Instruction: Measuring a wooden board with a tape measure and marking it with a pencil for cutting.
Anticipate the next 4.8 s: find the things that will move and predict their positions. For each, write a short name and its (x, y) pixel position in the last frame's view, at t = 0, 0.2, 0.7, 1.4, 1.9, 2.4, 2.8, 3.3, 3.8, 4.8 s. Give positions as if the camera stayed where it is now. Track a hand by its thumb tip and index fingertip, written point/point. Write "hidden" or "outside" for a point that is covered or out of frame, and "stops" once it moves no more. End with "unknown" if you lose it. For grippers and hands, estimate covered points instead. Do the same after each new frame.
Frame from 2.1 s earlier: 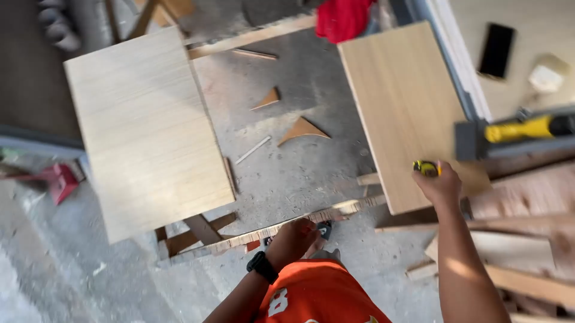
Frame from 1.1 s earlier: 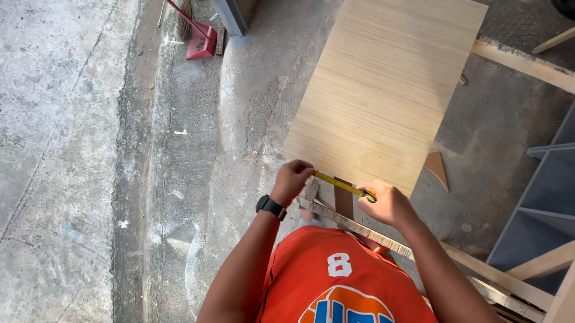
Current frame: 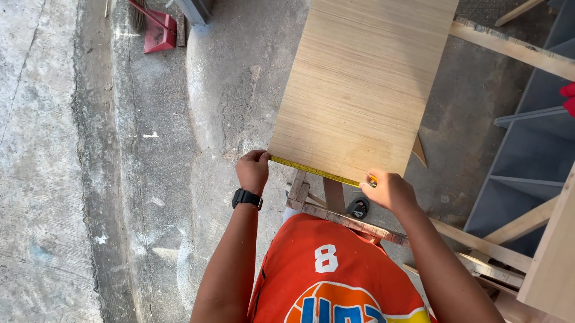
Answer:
yellow and black tape measure: (370, 184) (405, 188) (409, 188) (410, 190) (411, 190) (412, 197) stops
yellow-orange pencil: (373, 178) (409, 183) (412, 183) (413, 184) (412, 186) (455, 190) (424, 192) (412, 196) (407, 208) (398, 205)
left hand: (267, 155)/(267, 153) (266, 155)/(266, 153) (263, 155)/(264, 153) (263, 152)/(263, 150) (276, 159)/(255, 160) (352, 179)/(343, 188) (357, 174)/(347, 184) (355, 173)/(348, 183) (354, 174)/(351, 184) (360, 182)/(353, 185)
right hand: (366, 187)/(369, 184) (395, 194)/(407, 189) (405, 192)/(402, 195) (405, 191)/(405, 199) (403, 182)/(406, 186) (480, 180)/(442, 172) (400, 197)/(411, 180) (398, 201)/(400, 186) (396, 197)/(394, 183) (386, 195)/(379, 195)

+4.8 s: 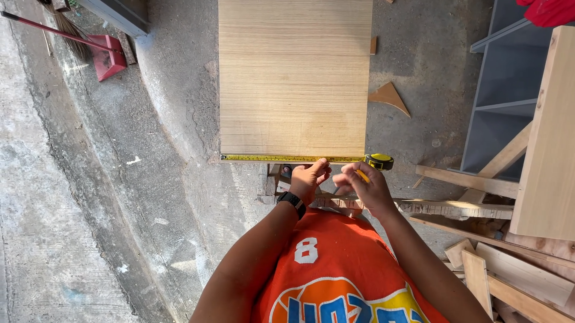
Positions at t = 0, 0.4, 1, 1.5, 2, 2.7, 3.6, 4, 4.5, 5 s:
yellow-orange pencil: (362, 175) (357, 174) (351, 184) (348, 182) (348, 181) (348, 179) (349, 178) stops
right hand: (348, 168)/(342, 170) (341, 166)/(340, 161) stops

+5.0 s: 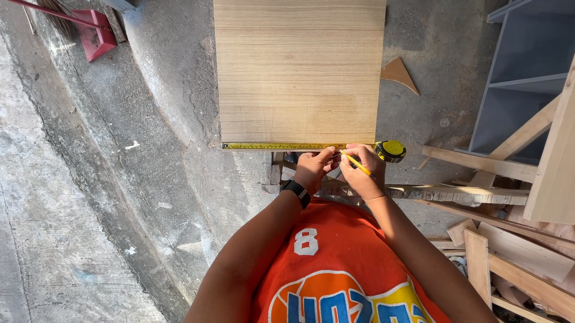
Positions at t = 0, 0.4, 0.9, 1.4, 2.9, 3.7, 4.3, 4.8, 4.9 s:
yellow and black tape measure: (390, 151) (389, 151) (389, 151) (393, 152) (350, 181) (334, 201) (204, 150) (175, 109) (173, 94)
yellow-orange pencil: (358, 164) (356, 164) (356, 166) (367, 167) (359, 176) (344, 201) (215, 149) (191, 108) (189, 93)
left hand: (335, 147)/(333, 149) (335, 148)/(331, 149) (335, 147)/(333, 150) (337, 148)/(333, 150) (220, 162)/(231, 154) (267, 178)/(283, 173) (128, 134)/(145, 134) (88, 117)/(92, 117) (88, 101)/(93, 101)
right hand: (345, 157)/(348, 155) (344, 156)/(347, 154) (344, 156)/(345, 155) (357, 145)/(354, 141) (349, 178)/(344, 176) (334, 200)/(331, 200) (205, 148)/(207, 149) (180, 110)/(183, 112) (177, 95)/(181, 100)

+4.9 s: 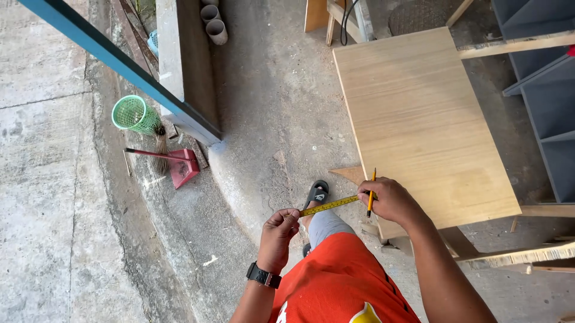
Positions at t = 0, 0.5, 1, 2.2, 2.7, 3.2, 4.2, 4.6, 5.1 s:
yellow and black tape measure: (366, 196) (347, 114) (302, 65) outside outside outside (451, 4) (465, 18) (462, 18)
yellow-orange pencil: (372, 193) (354, 115) (310, 71) outside outside outside (324, 57) (319, 56) (323, 50)
left hand: (297, 214)/(298, 213) (290, 128)/(293, 129) (263, 58)/(263, 60) outside outside outside (440, 14)/(465, 9) (447, 35)/(473, 28) (442, 36)/(472, 27)
right hand: (362, 196)/(363, 199) (346, 116)/(346, 121) (302, 73)/(302, 76) outside outside outside (336, 52)/(335, 59) (331, 53)/(327, 61) (336, 48)/(330, 56)

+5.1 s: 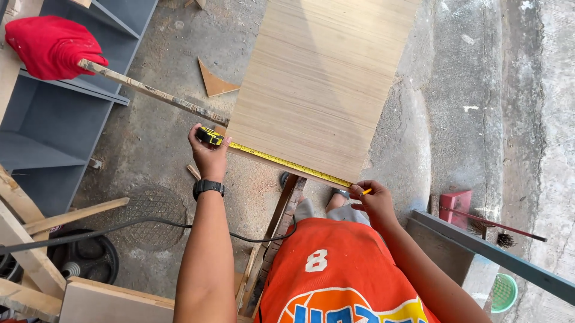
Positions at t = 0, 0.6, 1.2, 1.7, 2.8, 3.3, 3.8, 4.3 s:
yellow and black tape measure: (209, 137) (221, 154) (231, 160) (301, 174) (231, 161) (253, 173) (243, 171) (238, 173)
yellow-orange pencil: (366, 192) (381, 192) (382, 178) (376, 165) (415, 191) (438, 183) (418, 192) (400, 199)
light rectangular plywood board: (325, 72) (325, 72) (329, 74) (353, 58) (353, 79) (365, 85) (355, 86) (346, 78)
left hand: (230, 138)/(198, 126) (240, 152)/(209, 145) (246, 157)/(219, 153) (317, 182)/(281, 173) (250, 153)/(224, 156) (260, 159)/(230, 159) (255, 160)/(222, 159) (254, 169)/(227, 164)
right hand: (352, 186)/(355, 185) (368, 184)/(373, 185) (376, 177)/(383, 170) (374, 172)/(373, 171) (403, 186)/(400, 180) (425, 175)/(419, 171) (404, 186)/(402, 180) (392, 193)/(390, 189)

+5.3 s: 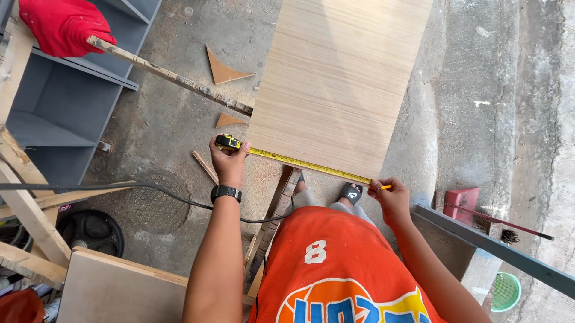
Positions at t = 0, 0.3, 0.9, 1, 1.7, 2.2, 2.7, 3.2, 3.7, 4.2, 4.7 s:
yellow-orange pencil: (385, 188) (386, 190) (389, 190) (389, 190) (306, 152) (296, 151) (293, 150) stops
right hand: (374, 180)/(377, 182) (376, 182)/(378, 183) (376, 183)/(378, 184) (378, 181)/(379, 184) (286, 149)/(286, 145) (281, 152)/(278, 147) stops

